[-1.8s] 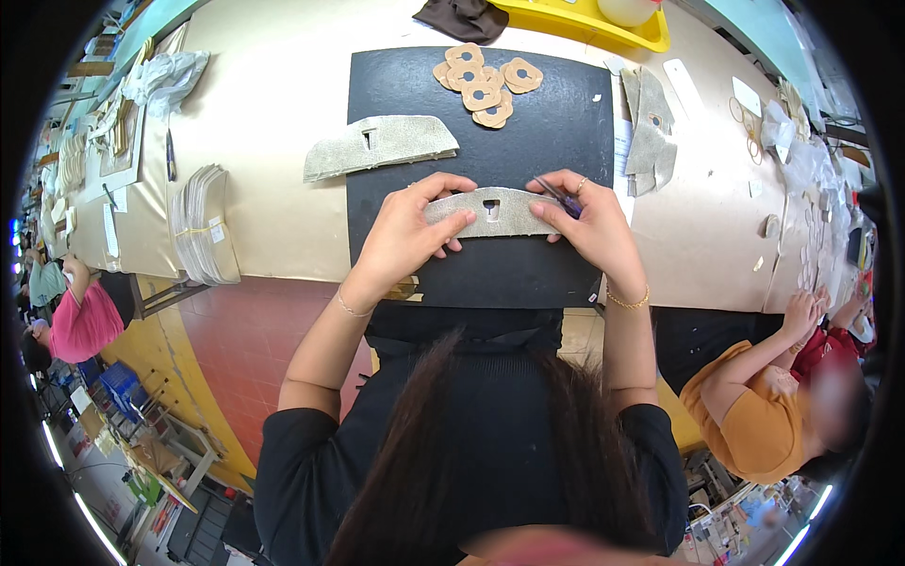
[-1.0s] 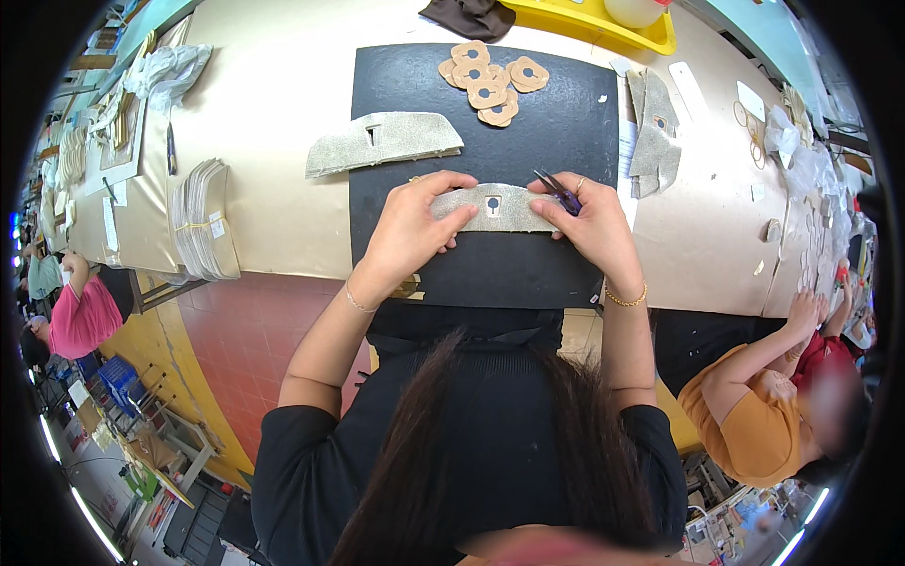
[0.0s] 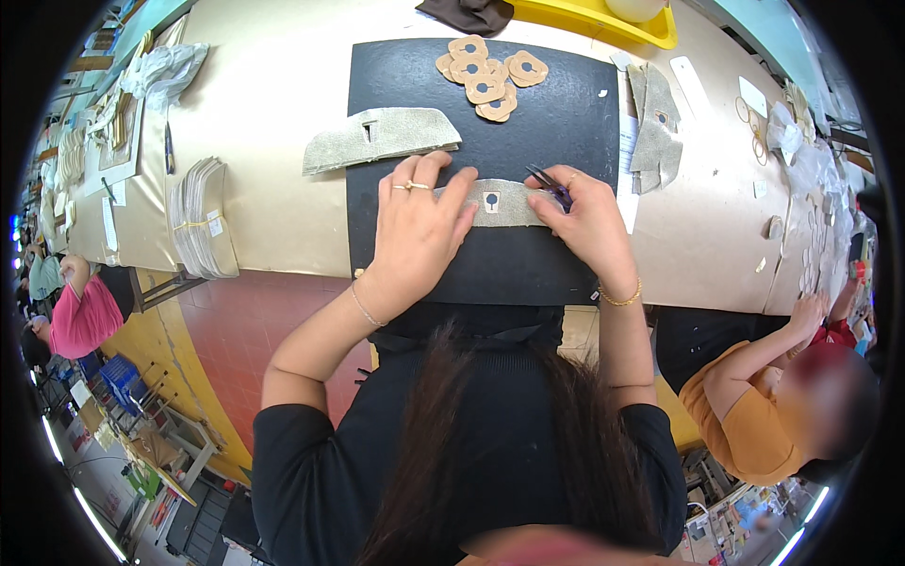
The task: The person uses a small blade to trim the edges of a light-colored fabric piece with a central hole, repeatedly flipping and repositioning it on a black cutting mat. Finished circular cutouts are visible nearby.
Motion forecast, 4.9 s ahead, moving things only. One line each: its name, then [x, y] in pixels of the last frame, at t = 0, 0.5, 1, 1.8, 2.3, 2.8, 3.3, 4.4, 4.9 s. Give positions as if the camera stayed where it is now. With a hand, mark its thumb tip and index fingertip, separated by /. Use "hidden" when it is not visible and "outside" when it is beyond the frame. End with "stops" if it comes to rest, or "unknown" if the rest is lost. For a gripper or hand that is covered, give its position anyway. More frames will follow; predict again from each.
purple-handled thread snips: [553, 188] [553, 188] [602, 209] [682, 179] [468, 180] [441, 172] [531, 198] [544, 222] [566, 205]
curved silver fabric piece with hole: [491, 202] [493, 202] [513, 185] [668, 116] stops
curved silver fabric piece with hole: [379, 136] [379, 136] [379, 136] [341, 90] [396, 122] [297, 110] [469, 183] [492, 212] [502, 208]
tan patch with keyhole: [491, 202] [491, 202] [523, 184] [666, 111] hidden hidden hidden hidden hidden
left hand: [465, 210]/[468, 178] [456, 239]/[487, 215] [426, 195]/[424, 166] [328, 113]/[328, 100] [380, 148]/[389, 134] [313, 138]/[289, 102] [436, 216]/[442, 140] [467, 233]/[484, 175] [469, 243]/[487, 173]
right hand: [534, 195]/[534, 177] [534, 196]/[537, 182] [571, 195]/[577, 191] [664, 171]/[666, 158] [446, 174]/[440, 151] [426, 178]/[428, 145] [513, 225]/[528, 173] [527, 246]/[540, 213] [548, 230]/[562, 188]

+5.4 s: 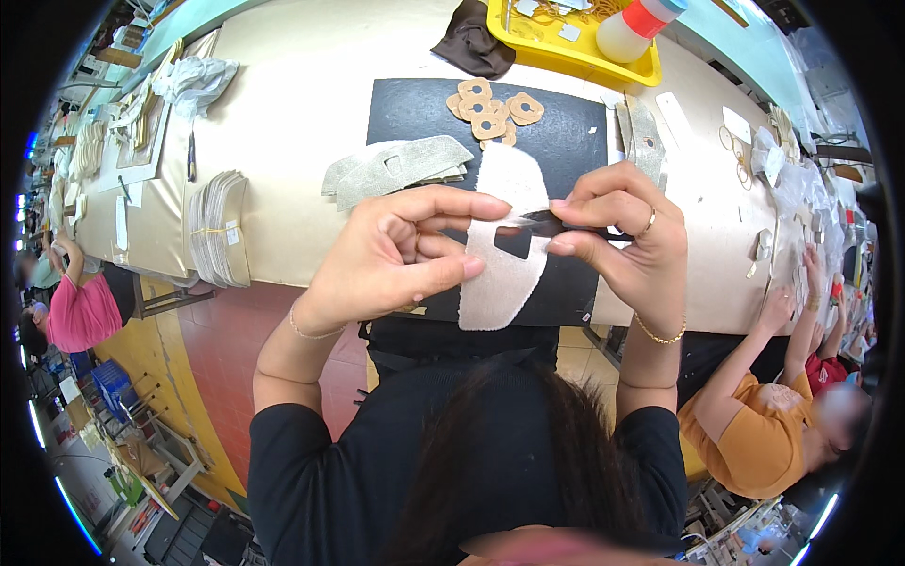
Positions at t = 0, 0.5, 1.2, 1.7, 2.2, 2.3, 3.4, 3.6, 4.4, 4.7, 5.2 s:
purple-handled thread snips: [554, 224] [546, 223] [541, 231] [538, 235] [551, 218] [551, 213] [551, 207] [550, 203] [620, 166] [523, 122] [525, 130]
curved silver fabric piece with hole: [506, 239] [504, 237] [510, 243] [512, 245] [485, 169] [481, 169] [485, 176] [485, 180] [392, 184] [396, 226] [429, 213]
left hand: [473, 269]/[489, 210] [474, 270]/[487, 208] [474, 276]/[489, 219] [477, 277]/[495, 220] [493, 230]/[496, 186] [501, 241]/[501, 191] [505, 243]/[505, 184] [506, 245]/[507, 184] [362, 199]/[377, 161] [363, 202]/[429, 189] [432, 244]/[435, 187]
right hand: [545, 251]/[555, 213] [542, 241]/[553, 217] [542, 252]/[555, 228] [544, 250]/[553, 230] [525, 236]/[557, 205] [524, 232]/[557, 204] [530, 218]/[557, 201] [530, 219]/[558, 202] [569, 150]/[589, 135] [508, 133]/[509, 106] [500, 134]/[508, 123]

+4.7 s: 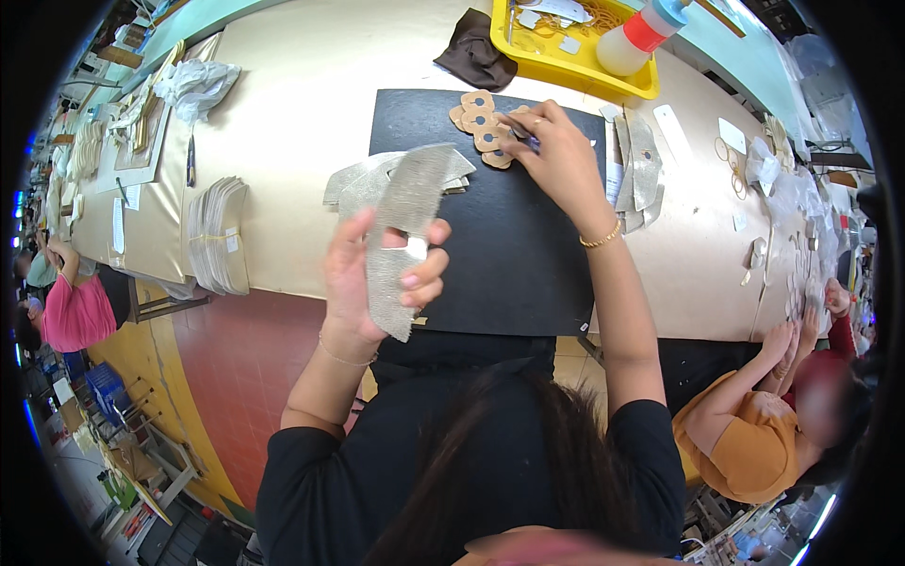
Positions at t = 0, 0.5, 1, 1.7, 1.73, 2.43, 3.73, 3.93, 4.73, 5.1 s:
purple-handled thread snips: [523, 134] [525, 143] [524, 231] [565, 254] [564, 253] [552, 242] [549, 240] [547, 240] [551, 236] [605, 247]
curved silver fabric piece with hole: [400, 238] [427, 223] [453, 225] [510, 245] [510, 243] [506, 230] [506, 229] [507, 230] [508, 232] [543, 205]
tan patch with keyhole: [489, 139] [489, 142] [502, 232] [505, 240] [505, 240] [505, 240] [505, 240] [505, 240] [533, 218] [547, 208]
left hand: [368, 213]/[433, 201] [434, 256]/[437, 198] [441, 243]/[444, 199] [486, 247]/[487, 223] [486, 246]/[486, 223] [481, 236]/[479, 216] [481, 234]/[478, 214] [476, 235]/[475, 214] [476, 263]/[498, 248] [432, 224]/[434, 198]
right hand: [508, 146]/[511, 118] [501, 146]/[509, 136] [507, 234]/[520, 216] [533, 258]/[539, 235] [533, 255]/[538, 233] [527, 241]/[537, 220] [528, 239]/[538, 219] [528, 239]/[538, 220] [535, 237]/[541, 221] [582, 235]/[587, 220]

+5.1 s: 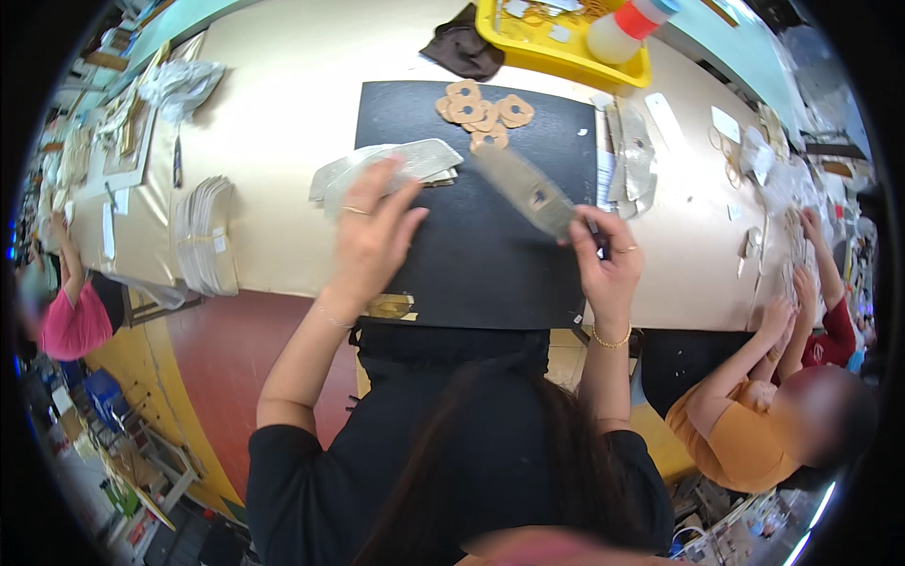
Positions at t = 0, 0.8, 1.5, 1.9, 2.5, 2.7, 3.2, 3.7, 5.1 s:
purple-handled thread snips: [597, 238] [610, 219] [525, 218] [523, 215] [524, 218] [523, 219] [523, 219] [524, 218] [535, 244]
curved silver fabric piece with hole: [532, 195] [632, 155] stops
curved silver fabric piece with hole: [392, 164] [450, 185] [491, 207] [493, 205] [495, 219] [495, 221] [498, 222] [500, 221] [508, 212]
tan patch with keyhole: [536, 198] [638, 156] hidden hidden hidden hidden hidden hidden hidden
left hand: [419, 217]/[420, 190] [422, 172]/[436, 163] [462, 205]/[467, 189] [469, 205]/[472, 153] [481, 231]/[493, 177] [481, 232]/[495, 178] [484, 239]/[498, 186] [481, 238]/[497, 187] [488, 246]/[496, 181]
right hand: [572, 225]/[578, 210] [608, 203]/[597, 193] [517, 234]/[531, 201] [520, 232]/[532, 202] [526, 233]/[536, 209] [524, 236]/[534, 211] [526, 237]/[538, 219] [528, 234]/[539, 218] [528, 260]/[537, 221]

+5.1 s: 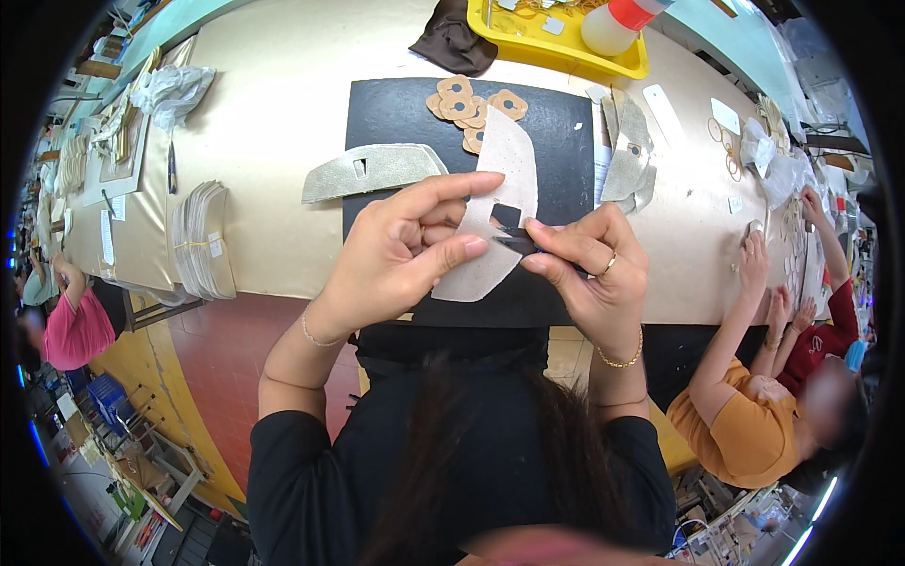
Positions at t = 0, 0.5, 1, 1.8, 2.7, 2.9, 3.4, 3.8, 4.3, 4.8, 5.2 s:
purple-handled thread snips: [529, 245] [528, 242] [529, 238] [535, 231] [523, 98] [525, 101] [538, 198] [547, 236] [558, 219] stops
curved silver fabric piece with hole: [501, 212] [500, 208] [503, 211] [504, 206] [432, 231] [426, 227] [445, 298] [464, 293] [488, 216] [490, 209] [491, 207]
tan patch with keyhole: [508, 105] [508, 105] [508, 105] [508, 105] [507, 106] [509, 107] [499, 199] [490, 213] stops
left hand: [481, 247]/[488, 181] [483, 249]/[490, 182] [480, 250]/[493, 183] [484, 247]/[496, 178] [453, 268]/[476, 217] [445, 271]/[463, 214] [443, 304]/[461, 280] [464, 299]/[478, 279] [474, 221]/[468, 197] [480, 216]/[474, 194] [480, 216]/[474, 194]
right hand: [523, 260]/[530, 221] [525, 257]/[531, 219] [527, 255]/[535, 219] [532, 245]/[545, 213] [510, 109]/[512, 83] [511, 109]/[517, 89] [509, 190]/[513, 176] [510, 239]/[514, 219] [525, 217]/[532, 201] stops

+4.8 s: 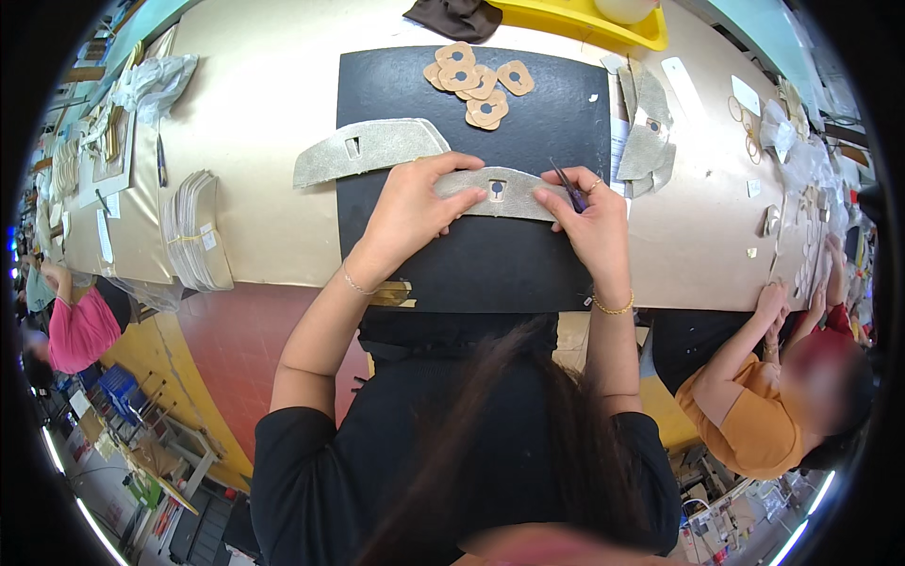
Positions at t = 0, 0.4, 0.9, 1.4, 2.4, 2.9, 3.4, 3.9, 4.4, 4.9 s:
purple-handled thread snips: [573, 192] [573, 193] [572, 193] [570, 198] [570, 195] [681, 180] [660, 181] [534, 202] [537, 211] [539, 212]
curved silver fabric piece with hole: [496, 192] [498, 190] [498, 190] [500, 191] [500, 200] [664, 127] stops
curved silver fabric piece with hole: [363, 147] [363, 147] [363, 147] [363, 147] [363, 147] [374, 140] [291, 113] [466, 185] [470, 167] [468, 166]
tan patch with keyhole: [498, 191] [498, 191] [498, 191] [498, 191] [498, 191] [664, 121] stops
left hand: [486, 195]/[479, 170] [486, 194]/[480, 170] [487, 194]/[480, 170] [484, 193]/[480, 162] [465, 222]/[505, 200] [368, 170]/[359, 144] [287, 131]/[294, 115] [429, 171]/[424, 133] [466, 215]/[444, 133] [477, 223]/[420, 127]
right hand: [538, 191]/[545, 179] [540, 190]/[546, 181] [540, 192]/[547, 184] [538, 191]/[549, 182] [549, 188]/[551, 176] [666, 164]/[669, 167] [638, 165]/[641, 163] [512, 223]/[525, 163] [504, 219]/[535, 170] [505, 219]/[538, 169]

